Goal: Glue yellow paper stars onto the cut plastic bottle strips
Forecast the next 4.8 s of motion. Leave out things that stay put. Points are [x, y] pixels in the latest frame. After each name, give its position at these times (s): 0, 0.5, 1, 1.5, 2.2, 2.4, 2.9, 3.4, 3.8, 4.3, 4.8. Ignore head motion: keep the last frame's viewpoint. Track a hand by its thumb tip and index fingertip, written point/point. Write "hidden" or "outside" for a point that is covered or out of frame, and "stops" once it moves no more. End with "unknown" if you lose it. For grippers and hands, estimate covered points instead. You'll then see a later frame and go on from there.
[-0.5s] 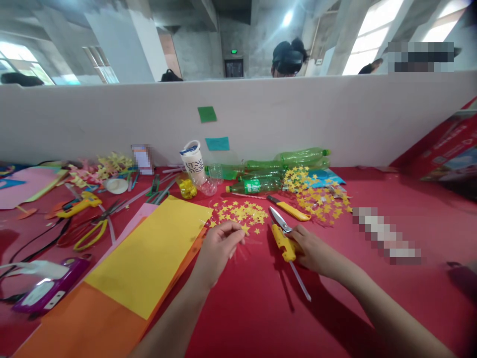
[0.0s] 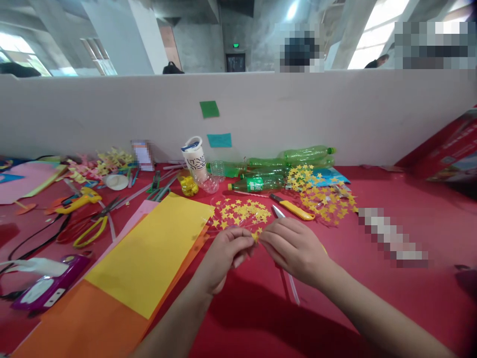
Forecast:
clear plastic bottle top cut into strips: [240, 238] [233, 231] [232, 230] [233, 231] [234, 231] [234, 231] [234, 229] [233, 229] [231, 229] stops
yellow paper star: [256, 236] [258, 228] [240, 237] [239, 237] [237, 236] [237, 236] [236, 234] [236, 237] [236, 237] [236, 237] [235, 242]
left hand: [255, 239]/[253, 250] [228, 236]/[231, 232] [232, 238]/[237, 236] [234, 240]/[238, 240] [235, 238]/[238, 241] [235, 238]/[238, 240] [232, 236]/[235, 237] [228, 239]/[233, 231] [213, 241]/[220, 229] [213, 230]/[212, 224] [226, 237]/[223, 229]
right hand: [265, 244]/[258, 244] [267, 229]/[267, 231] [247, 237]/[247, 241] [246, 237]/[246, 240] [249, 245]/[244, 242] [249, 245]/[243, 240] [251, 241]/[243, 232] [259, 233]/[255, 227] [256, 234]/[252, 231] [261, 240]/[257, 230] [247, 233]/[244, 240]

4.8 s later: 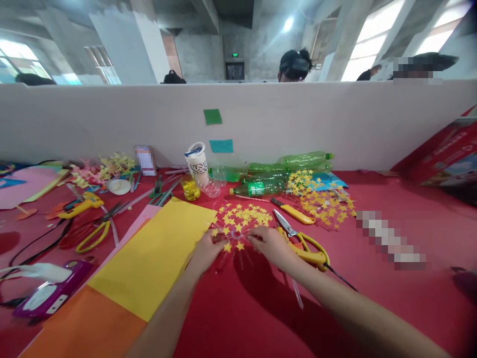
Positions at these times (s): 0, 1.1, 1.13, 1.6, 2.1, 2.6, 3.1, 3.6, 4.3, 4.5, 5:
clear plastic bottle top cut into strips: [236, 237] [241, 220] [241, 220] [241, 220] [242, 221] [243, 224] [243, 221] [243, 224] [241, 225] [242, 226] [237, 224]
yellow paper star: [240, 246] [268, 223] [268, 226] [267, 215] [257, 207] [258, 207] [254, 224] [254, 231] [252, 236] [253, 237] [238, 228]
left hand: [230, 241]/[227, 233] [243, 227]/[239, 217] [243, 227]/[239, 218] [243, 225]/[239, 220] [246, 226]/[244, 221] [247, 230]/[244, 225] [241, 229]/[236, 225] [242, 233]/[235, 223] [242, 234]/[240, 222] [241, 234]/[239, 222] [237, 232]/[235, 223]
right hand: [251, 237]/[248, 244] [269, 225]/[266, 231] [269, 225]/[266, 231] [284, 213]/[278, 203] [263, 220]/[257, 214] [266, 217]/[260, 215] [268, 228]/[262, 214] [261, 235]/[260, 239] [258, 238]/[256, 238] [258, 237]/[256, 236] [279, 223]/[276, 217]

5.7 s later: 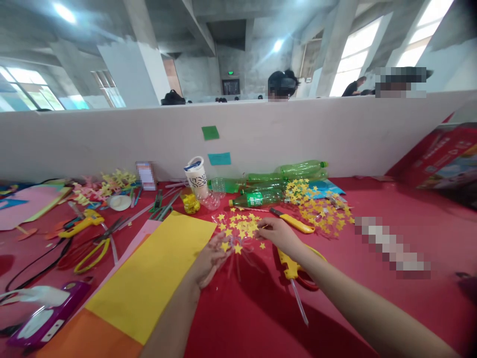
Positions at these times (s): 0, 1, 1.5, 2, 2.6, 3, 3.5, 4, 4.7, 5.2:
yellow hot glue gun: [288, 263] [288, 263] [288, 263] [288, 263] [288, 263] [289, 260] [290, 245] [293, 249] [296, 249] [298, 248]
clear plastic bottle top cut into strips: [234, 237] [255, 255] stops
yellow paper star: hidden hidden hidden [266, 206] [271, 232] [261, 234] [250, 233] [252, 235] stops
left hand: [228, 253]/[224, 232] [210, 240]/[204, 225] [207, 235]/[201, 225] [206, 234]/[201, 224] [272, 238]/[270, 238] [262, 236]/[259, 239] [252, 236]/[251, 238] stops
right hand: [257, 231]/[257, 231] [269, 215]/[270, 214] [258, 222]/[258, 219] [265, 205]/[266, 209] [275, 234]/[278, 237] [297, 252]/[292, 249] [304, 256]/[297, 248] [289, 261]/[290, 267] stops

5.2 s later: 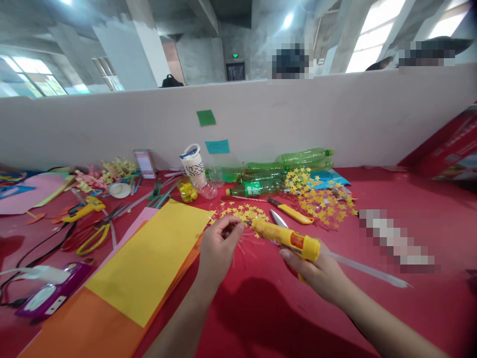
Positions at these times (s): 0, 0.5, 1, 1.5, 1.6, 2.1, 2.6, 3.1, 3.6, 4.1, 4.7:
yellow hot glue gun: [291, 240] [290, 239] [292, 240] [284, 249] [279, 251] stops
clear plastic bottle top cut into strips: [241, 245] [241, 245] [241, 245] [241, 245] [241, 245] [241, 245] [241, 245] [227, 230] stops
yellow paper star: [244, 224] [244, 224] [241, 222] [245, 230] [248, 231] [249, 237] [254, 235] [247, 237] [244, 238] stops
left hand: [244, 225]/[244, 227] [243, 224]/[243, 227] [239, 224]/[240, 225] [243, 232]/[243, 236] [245, 234]/[245, 237] [246, 241]/[243, 247] [231, 241]/[232, 235] [238, 238]/[242, 237] stops
right hand: [279, 250]/[282, 257] [279, 251]/[279, 254] [284, 248]/[290, 252] [295, 253]/[286, 243] [282, 245]/[277, 241] [259, 242]/[252, 243] [260, 235]/[263, 240] [252, 236]/[254, 238] [249, 238]/[250, 239] [249, 238]/[249, 237] [243, 232]/[249, 231]

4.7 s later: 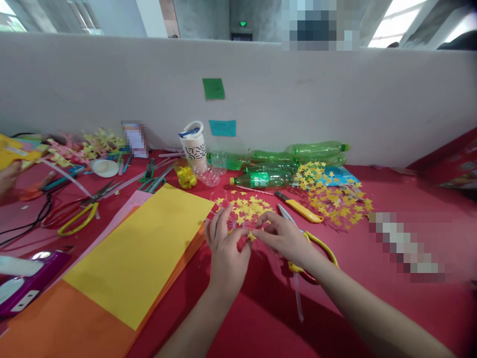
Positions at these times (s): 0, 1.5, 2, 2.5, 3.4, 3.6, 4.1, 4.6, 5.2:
clear plastic bottle top cut into strips: [239, 228] [242, 228] [253, 238] [265, 251] [256, 238] [259, 239] [264, 240] [266, 247] [259, 245]
yellow paper star: hidden [230, 230] [244, 249] [256, 254] [243, 243] [239, 239] [247, 235] [257, 259] [243, 256]
yellow paper star: [251, 236] [245, 233] [265, 254] [279, 260] [257, 244] [262, 255] [269, 241] [276, 259] [263, 239]
left hand: [245, 236]/[250, 234] [221, 224]/[217, 219] [209, 225]/[218, 223] unknown
right hand: [254, 231]/[260, 230] [255, 231]/[254, 225] [272, 217]/[272, 227] [283, 226]/[283, 232] [274, 249]/[264, 244] [274, 254]/[264, 249] [274, 251]/[275, 261] [278, 254]/[269, 254] [274, 260]/[267, 250]

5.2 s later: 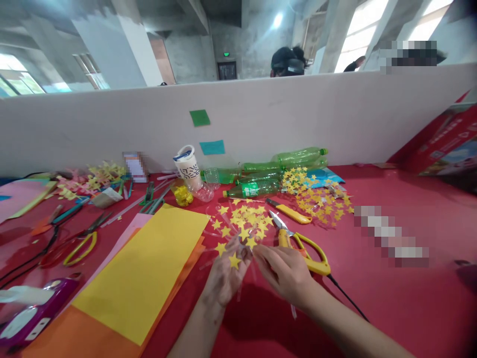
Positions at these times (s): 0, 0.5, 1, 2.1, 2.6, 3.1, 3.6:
clear plastic bottle top cut into strips: [240, 245] [237, 244] [237, 240] [232, 219] [231, 226] [233, 228] [231, 224]
yellow paper star: [234, 261] [231, 257] [231, 258] hidden [226, 227] stops
left hand: [239, 243]/[237, 228] [236, 243]/[235, 230] [234, 242]/[234, 230] [226, 222]/[231, 214] [228, 228]/[230, 221] [229, 230]/[229, 222] unknown
right hand: [259, 259]/[253, 251] [279, 261]/[275, 265] [269, 260]/[261, 256] [255, 222]/[250, 223] [248, 229]/[242, 231] [245, 230]/[237, 226] [246, 231]/[240, 231]

